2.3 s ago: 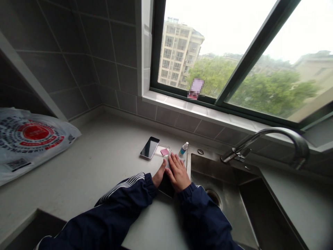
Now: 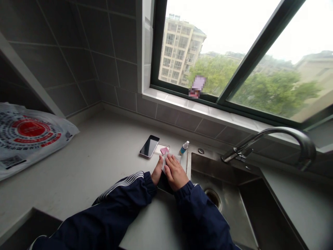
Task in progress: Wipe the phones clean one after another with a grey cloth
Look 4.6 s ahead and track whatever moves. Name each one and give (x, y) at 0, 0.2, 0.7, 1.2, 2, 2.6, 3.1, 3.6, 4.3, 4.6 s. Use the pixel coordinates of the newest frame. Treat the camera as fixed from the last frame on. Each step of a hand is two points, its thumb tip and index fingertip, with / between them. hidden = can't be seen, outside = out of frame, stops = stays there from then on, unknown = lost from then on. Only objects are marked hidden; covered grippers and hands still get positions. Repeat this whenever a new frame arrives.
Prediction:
white-backed smartphone: (167, 178) (168, 176) (169, 170) (169, 171) (169, 173) (168, 173) (166, 174) (168, 173) (169, 170) (168, 170)
grey cloth: (171, 162) (171, 164) (170, 173) (170, 175) (173, 170) (177, 166) (177, 167) (171, 170) (167, 171) (171, 167)
left hand: (162, 155)/(174, 155) (162, 155)/(175, 156) (161, 155)/(177, 162) unknown
right hand: (166, 168)/(165, 157) (165, 172)/(164, 161) (167, 186)/(161, 178) (167, 187)/(160, 185) (169, 183)/(167, 171) (174, 179)/(172, 167) (172, 180)/(172, 166) (166, 189)/(166, 171) (163, 191)/(162, 174) (167, 187)/(169, 170)

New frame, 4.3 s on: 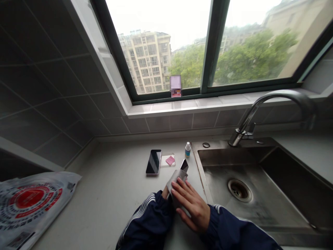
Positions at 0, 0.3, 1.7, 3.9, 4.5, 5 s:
white-backed smartphone: (179, 181) (178, 181) (180, 182) hidden hidden (185, 195)
grey cloth: (177, 183) (180, 178) (179, 186) (187, 182) stops
left hand: (179, 177)/(184, 174) (178, 173)/(186, 173) (169, 168)/(191, 172) unknown
right hand: (181, 208)/(172, 190) (183, 201)/(178, 182) (180, 204)/(174, 187) (187, 195)/(182, 178) (187, 194)/(182, 178) unknown

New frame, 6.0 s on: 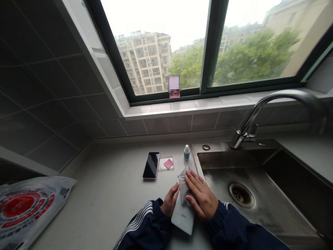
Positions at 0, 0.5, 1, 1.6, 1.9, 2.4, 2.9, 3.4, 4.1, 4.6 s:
white-backed smartphone: (185, 205) (185, 206) (183, 205) (182, 194) (181, 191) (177, 189) (178, 189) (182, 199) (185, 208) (184, 204)
grey cloth: (187, 187) (187, 188) (185, 191) (179, 200) (180, 205) (175, 209) (179, 199) (185, 186) (185, 189) (183, 194)
left hand: (178, 182)/(192, 177) (179, 184)/(192, 179) (175, 180)/(188, 175) (165, 176)/(190, 177) (162, 176)/(185, 174) (157, 174)/(182, 172) (160, 174)/(185, 174) (170, 176)/(189, 171) (176, 181)/(193, 180) (173, 178)/(189, 178)
right hand: (189, 196)/(185, 177) (188, 197)/(185, 178) (184, 206)/(179, 185) (178, 223)/(172, 198) (177, 234)/(169, 205) (178, 240)/(168, 218) (183, 212)/(175, 195) (187, 197)/(186, 177) (188, 197)/(186, 177) (182, 216)/(175, 192)

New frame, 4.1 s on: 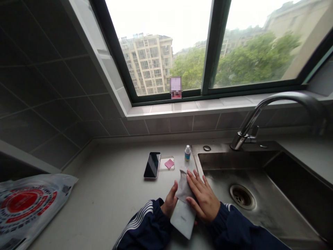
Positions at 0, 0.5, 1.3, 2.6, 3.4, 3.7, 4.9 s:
white-backed smartphone: (186, 208) (185, 203) (177, 187) (188, 209) (184, 201) (181, 195) (174, 185)
grey cloth: (186, 188) (184, 193) (182, 195) (189, 189) (187, 186) (186, 181) (176, 200)
left hand: (177, 180)/(194, 179) (174, 177)/(190, 178) (163, 173)/(181, 170) (186, 191)/(201, 203) (175, 180)/(195, 184) (172, 176)/(187, 173) (158, 173)/(177, 169)
right hand: (189, 197)/(187, 176) (183, 215)/(177, 192) (187, 207)/(178, 197) (196, 190)/(192, 174) (199, 186)/(193, 173) (196, 190)/(191, 174) (184, 217)/(175, 211)

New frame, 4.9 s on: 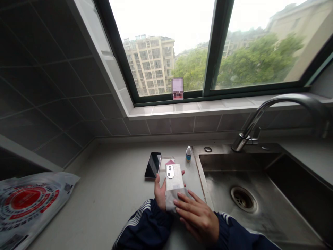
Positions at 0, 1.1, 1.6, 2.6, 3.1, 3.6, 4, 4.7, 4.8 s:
grey cloth: (177, 201) (179, 195) (178, 201) (178, 198) (177, 201) (181, 195) (185, 201) (185, 213) (185, 213)
left hand: (159, 173)/(178, 169) (155, 173)/(178, 168) (161, 174)/(184, 172) (160, 173)/(176, 167) (157, 173)/(171, 167) unknown
right hand: (184, 217)/(175, 212) (186, 207)/(179, 200) (185, 209)/(177, 197) (186, 210)/(177, 196) (182, 216)/(174, 206) (187, 207)/(180, 199) (192, 204)/(184, 190) (187, 195)/(185, 198) (187, 194)/(185, 198)

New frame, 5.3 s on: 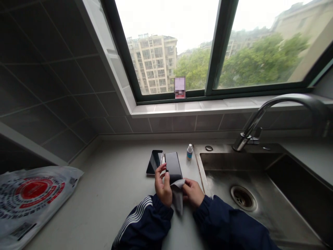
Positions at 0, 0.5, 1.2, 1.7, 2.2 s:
grey cloth: (177, 194) (178, 195) (178, 197) (186, 197) (190, 200)
pink-edged black smartphone: (154, 162) (154, 162) (156, 163) (154, 163) (152, 170)
left hand: (168, 172)/(165, 165) (157, 165)/(156, 160) (158, 164)/(151, 156) (160, 164)/(147, 154) (157, 166)/(147, 160)

